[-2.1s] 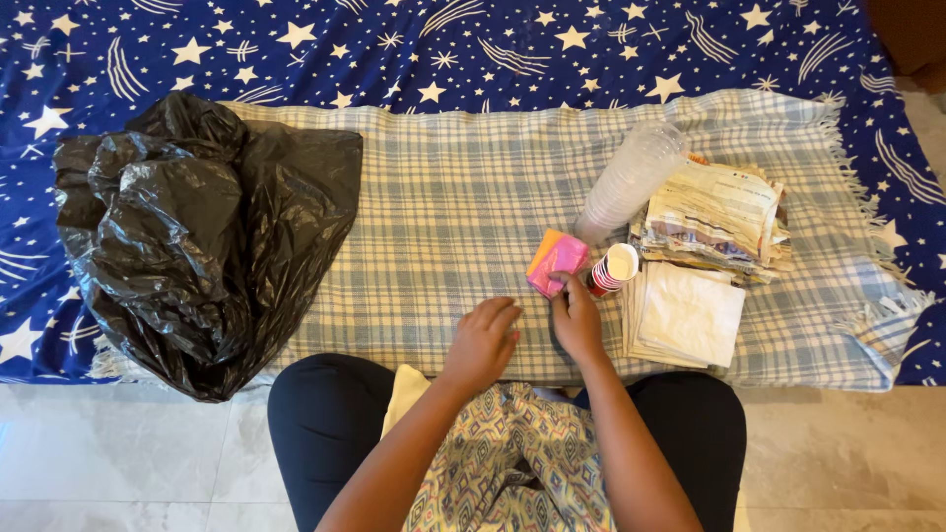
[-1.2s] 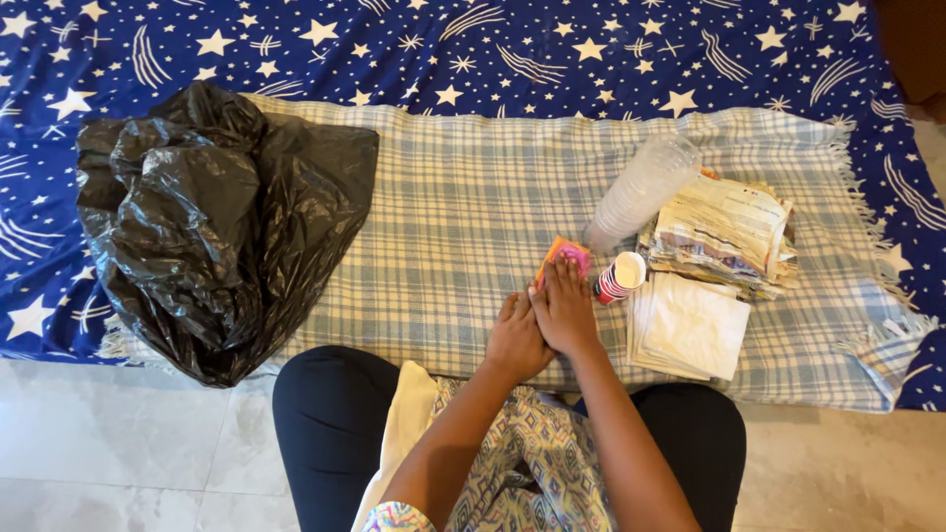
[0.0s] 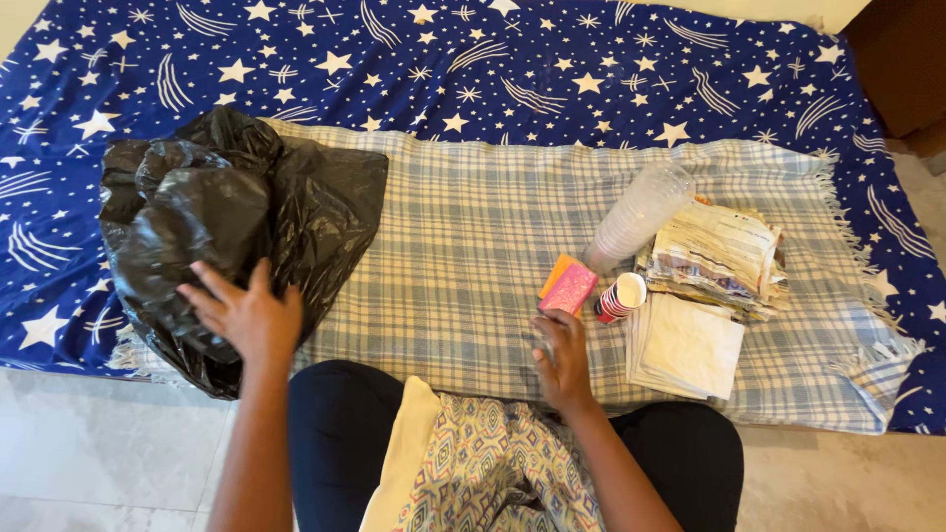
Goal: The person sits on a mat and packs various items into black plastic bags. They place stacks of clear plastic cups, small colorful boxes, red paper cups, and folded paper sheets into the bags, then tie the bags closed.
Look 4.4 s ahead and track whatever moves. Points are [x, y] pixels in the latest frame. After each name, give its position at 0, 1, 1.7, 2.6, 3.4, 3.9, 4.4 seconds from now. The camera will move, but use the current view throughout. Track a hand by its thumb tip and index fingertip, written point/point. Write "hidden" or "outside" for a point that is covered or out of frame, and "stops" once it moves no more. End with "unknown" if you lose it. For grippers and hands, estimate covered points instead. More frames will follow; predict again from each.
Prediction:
black plastic bag: [192, 222] [333, 175] [536, 316] [437, 292] [511, 357] [548, 334] [534, 376]
left hand: [292, 291]/[264, 263] [425, 346]/[393, 315] [534, 450]/[527, 432] [313, 302]/[335, 263] [507, 430]/[520, 363] [507, 390]/[495, 338] [376, 308]/[399, 309]
right hand: [536, 348]/[536, 320] [572, 329]/[547, 315] [533, 350]/[540, 331] [569, 355]/[554, 326] [519, 389]/[520, 333] [598, 330]/[572, 324] [616, 316]/[589, 317]

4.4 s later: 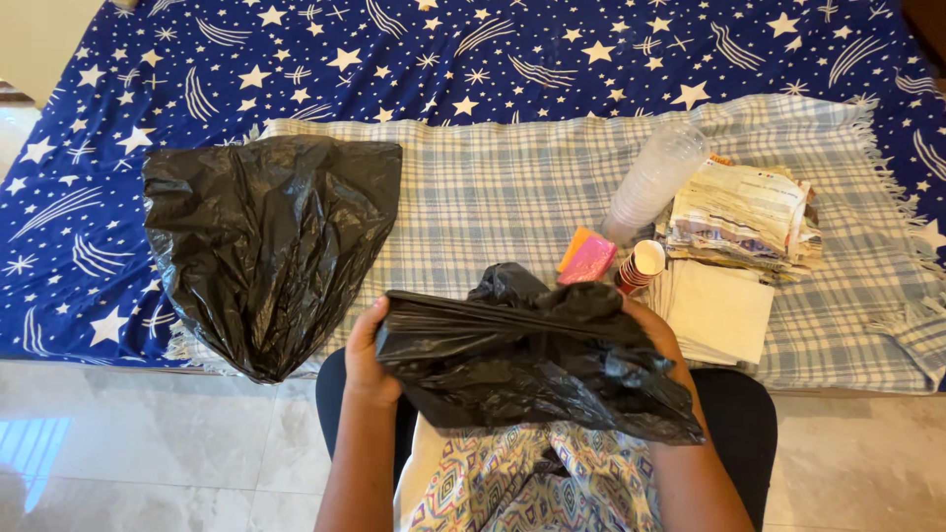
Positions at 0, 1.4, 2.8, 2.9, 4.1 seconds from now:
black plastic bag: [532, 359] [510, 321] [499, 316] [493, 312] [484, 332]
left hand: [378, 303]/[400, 303] [302, 324]/[323, 305] [358, 356]/[388, 334] [344, 354]/[371, 328] [288, 342]/[297, 336]
right hand: [620, 295]/[594, 297] [699, 282]/[667, 256] [627, 297]/[601, 290] [623, 298]/[598, 289] [645, 295]/[621, 288]

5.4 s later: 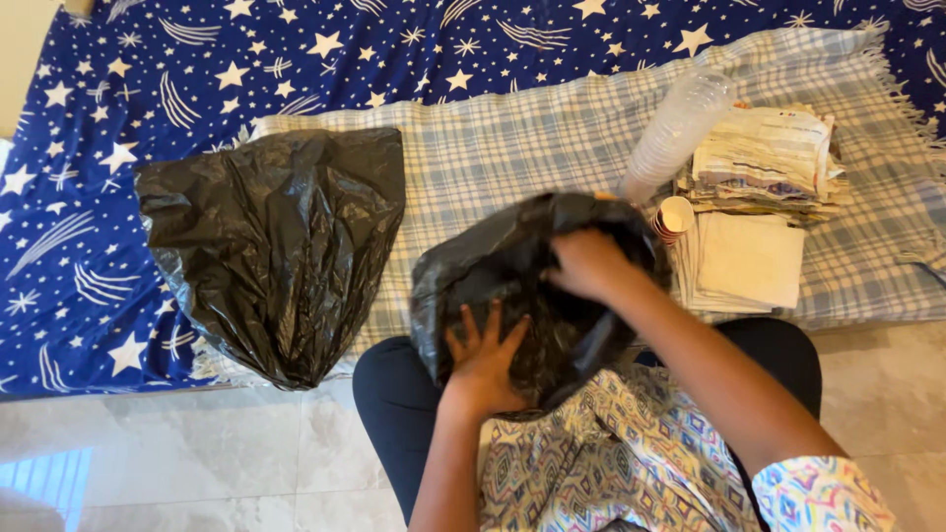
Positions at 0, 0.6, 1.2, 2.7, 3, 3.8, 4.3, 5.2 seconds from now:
black plastic bag: [532, 300] [514, 268] [511, 262] [511, 252] stops
stack of clear plastic cups: [677, 132] [677, 132] [677, 132] [711, 127] [760, 181] [588, 348] [564, 348] [555, 357]
left hand: [523, 408]/[525, 319] [495, 302]/[479, 265] [475, 276]/[459, 250] [507, 294]/[494, 272] [523, 313]/[506, 288] [611, 385]/[591, 310] [571, 379]/[556, 292] [558, 388]/[542, 287]
right hand: [546, 279]/[558, 254] [540, 260]/[528, 238] [564, 274]/[554, 239] [730, 150]/[761, 137] [862, 225]/[904, 200] [642, 344]/[631, 317] [608, 314]/[602, 301] [594, 311]/[589, 307]

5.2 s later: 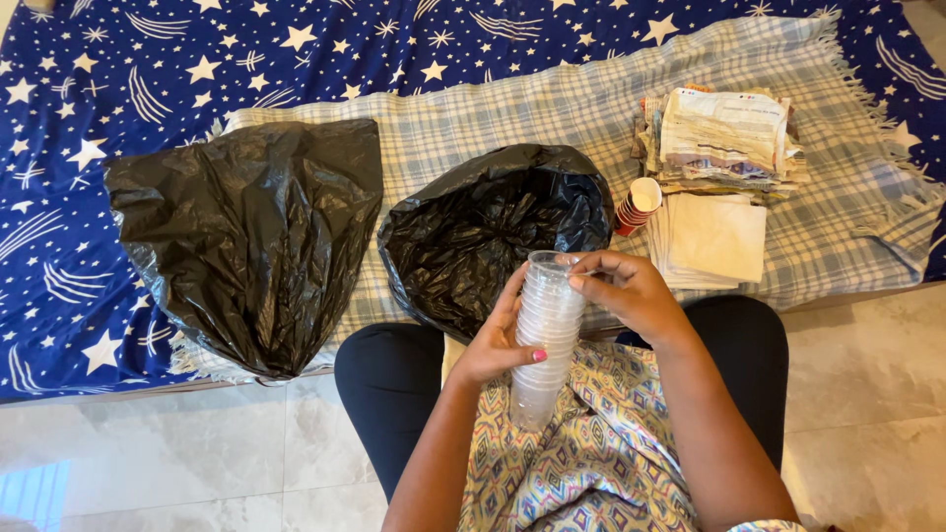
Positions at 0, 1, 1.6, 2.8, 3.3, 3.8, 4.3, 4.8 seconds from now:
stack of clear plastic cups: [544, 337] [477, 318] [528, 334] [486, 306] [498, 312] [525, 328] [510, 329] [492, 317]
clear plastic cup: hidden [550, 206] [533, 177] stops
clear plastic cup: hidden hidden hidden [540, 175] [478, 161] stops
clear plastic cup: hidden hidden hidden hidden hidden hidden [561, 222] [543, 232]
left hand: [546, 357]/[529, 264] [449, 312]/[484, 262] [511, 325]/[531, 260] [451, 281]/[486, 246] [484, 288]/[482, 242] [519, 306]/[524, 257] [499, 303]/[504, 250] [460, 284]/[492, 258]
right hand: [578, 283]/[574, 280] [550, 215]/[560, 194] [564, 268]/[544, 255] [567, 188]/[565, 190] [531, 222]/[523, 200] [562, 261]/[554, 266] [605, 216]/[595, 217] [545, 236]/[552, 223]

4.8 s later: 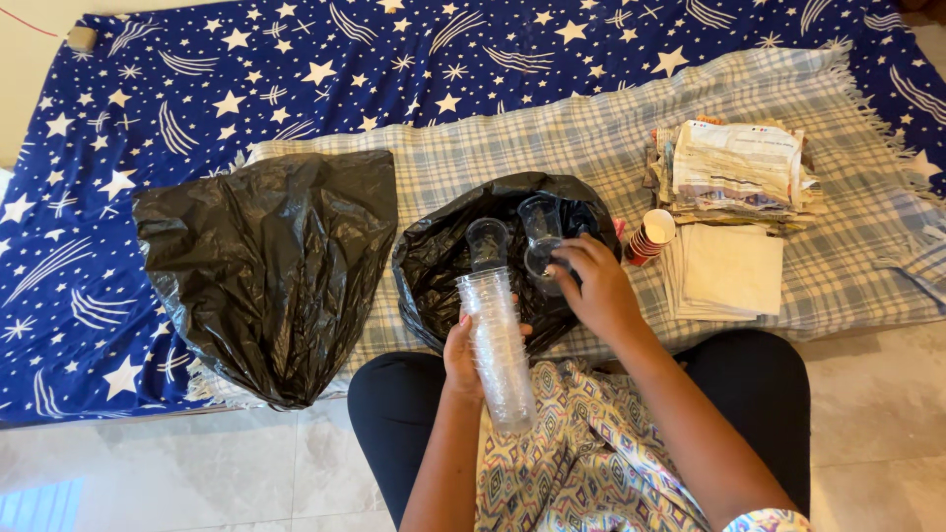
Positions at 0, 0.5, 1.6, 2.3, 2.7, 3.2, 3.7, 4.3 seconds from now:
stack of clear plastic cups: [497, 349] [521, 362] [525, 364] [452, 332] [462, 333] [492, 343] [514, 362] [497, 350]
clear plastic cup: hidden hidden hidden [506, 284] [513, 240] stops
clear plastic cup: hidden hidden hidden hidden hidden hidden [520, 286] [474, 240]
left hand: [464, 316]/[496, 288] [509, 331]/[523, 294] [521, 339]/[527, 290] [405, 315]/[427, 279] [420, 315]/[431, 281] [470, 318]/[463, 270] [500, 330]/[508, 282] [466, 312]/[478, 293]
right hand: [550, 268]/[557, 254] [551, 305]/[545, 299] [562, 310]/[571, 309] [520, 292]/[530, 288] [513, 259]/[522, 254] [524, 274]/[525, 240] [534, 283]/[535, 277] [476, 251]/[484, 245]

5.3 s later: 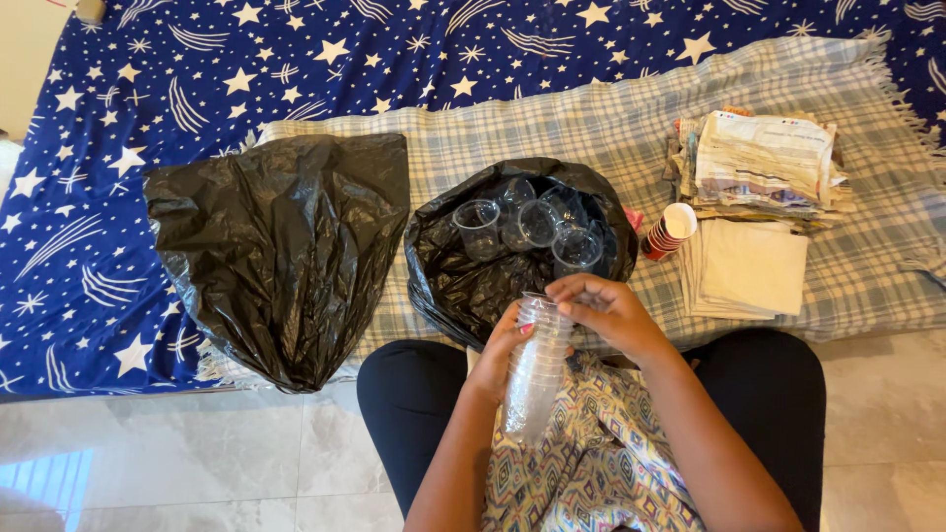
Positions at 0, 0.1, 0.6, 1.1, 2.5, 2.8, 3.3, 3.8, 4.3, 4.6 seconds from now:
stack of clear plastic cups: [535, 368] [536, 370] [542, 377] [507, 368] [502, 356] [507, 350] [543, 369] [510, 352] [530, 365] [534, 371]
clear plastic cup: hidden hidden [558, 317] [600, 265] [558, 277] stops
left hand: [530, 327]/[543, 304] [531, 328]/[544, 306] [539, 333]/[555, 314] [464, 315]/[525, 288] [454, 313]/[511, 283] [458, 308]/[512, 275] [519, 314]/[562, 323] [467, 302]/[524, 291] [505, 308]/[547, 319] [514, 314]/[550, 325]
right hand: [564, 307]/[557, 297] [570, 311]/[565, 302] [588, 314]/[589, 314] [627, 286]/[633, 284] [576, 300]/[573, 287] [578, 302]/[577, 288] [587, 325]/[568, 294] [579, 313]/[590, 276] [572, 324]/[559, 307] [579, 333]/[571, 329]

